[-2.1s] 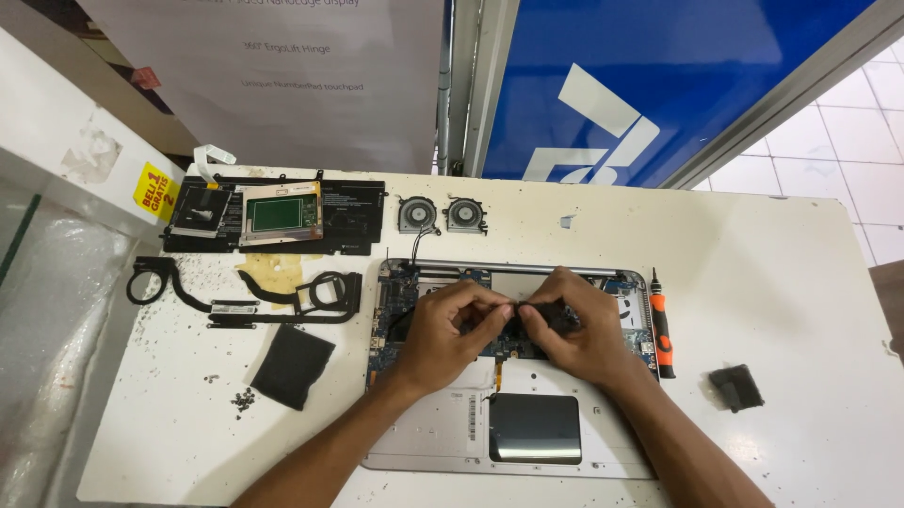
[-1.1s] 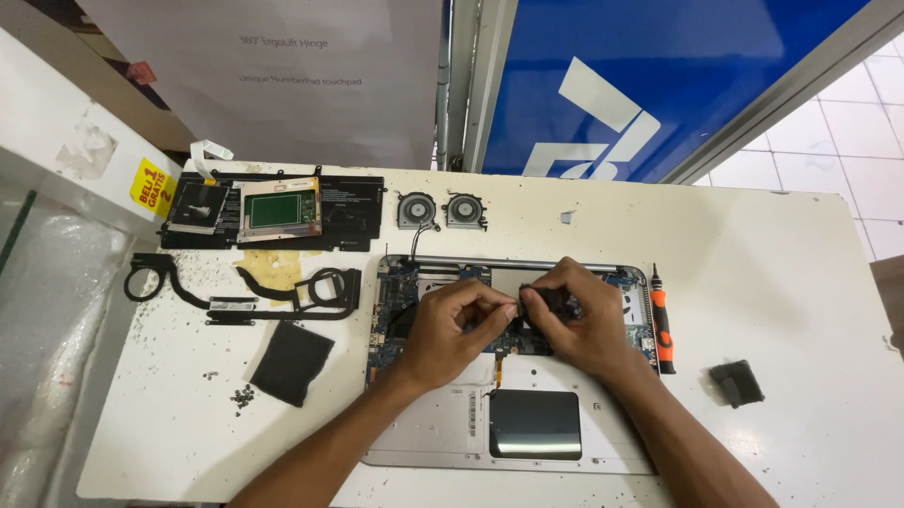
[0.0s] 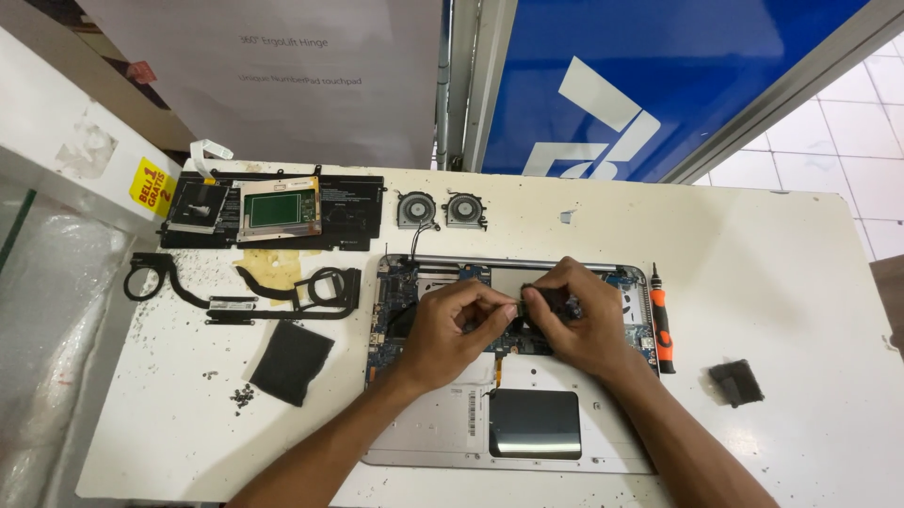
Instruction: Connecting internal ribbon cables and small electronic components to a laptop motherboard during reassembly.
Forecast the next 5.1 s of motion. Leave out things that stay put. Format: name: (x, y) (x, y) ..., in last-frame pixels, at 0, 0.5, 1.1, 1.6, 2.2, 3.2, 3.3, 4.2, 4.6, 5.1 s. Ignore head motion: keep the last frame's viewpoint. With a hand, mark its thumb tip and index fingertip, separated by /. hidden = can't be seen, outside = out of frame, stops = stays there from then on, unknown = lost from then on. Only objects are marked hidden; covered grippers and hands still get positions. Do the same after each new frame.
right hand: (527, 289)/(531, 291) (519, 299)/(526, 301) (521, 296)/(528, 299) (519, 297)/(528, 301) (524, 297)/(530, 300) (525, 299)/(534, 306) (516, 306)/(526, 308) (518, 304)/(527, 308) (529, 293)/(531, 298) (519, 301)/(525, 304)

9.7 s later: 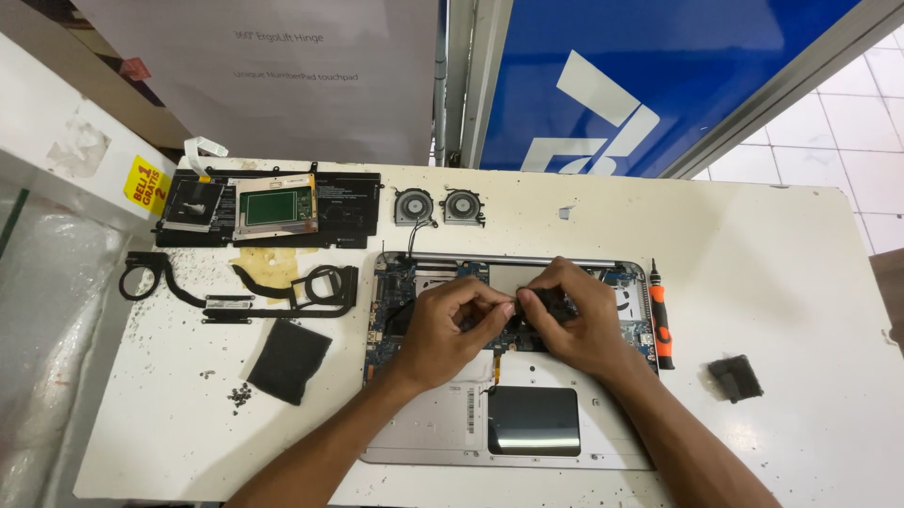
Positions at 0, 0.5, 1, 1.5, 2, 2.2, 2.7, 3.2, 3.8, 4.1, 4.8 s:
left hand: (507, 308)/(512, 301) (510, 310)/(512, 302) (508, 308)/(512, 300) (507, 309)/(510, 300) (504, 305)/(510, 297) (508, 308)/(513, 300) (509, 308)/(513, 303) (502, 302)/(506, 291) (504, 302)/(507, 293) (502, 302)/(508, 294) (496, 294)/(502, 286)
right hand: (520, 289)/(526, 294) (516, 293)/(522, 299) (517, 298)/(524, 302) (521, 299)/(526, 305) (523, 295)/(528, 300) (523, 293)/(526, 297) (519, 293)/(524, 294) (514, 298)/(518, 299) (517, 296)/(519, 296) (517, 291)/(519, 292) (518, 285)/(514, 278)

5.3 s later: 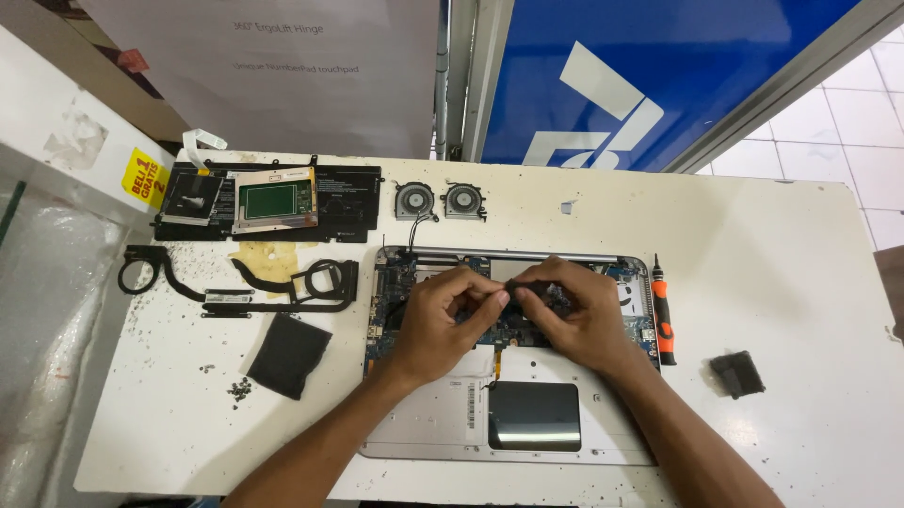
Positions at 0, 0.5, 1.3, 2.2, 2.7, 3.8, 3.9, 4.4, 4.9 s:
small black foam pad: (547, 295) (546, 293) (554, 288) (549, 289) (542, 299) (529, 303) (530, 301) (533, 303) (539, 300)

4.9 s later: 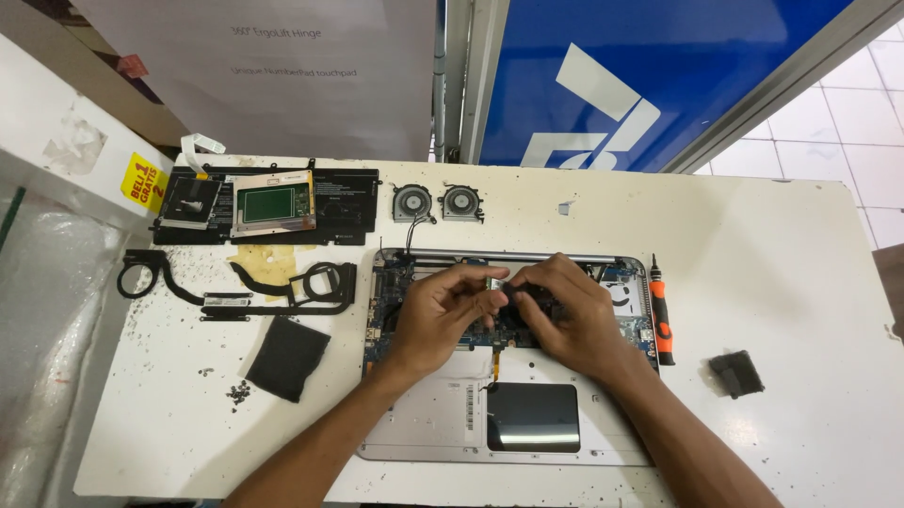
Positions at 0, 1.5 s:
left hand: (502, 301)/(503, 272) (506, 305)/(505, 298)

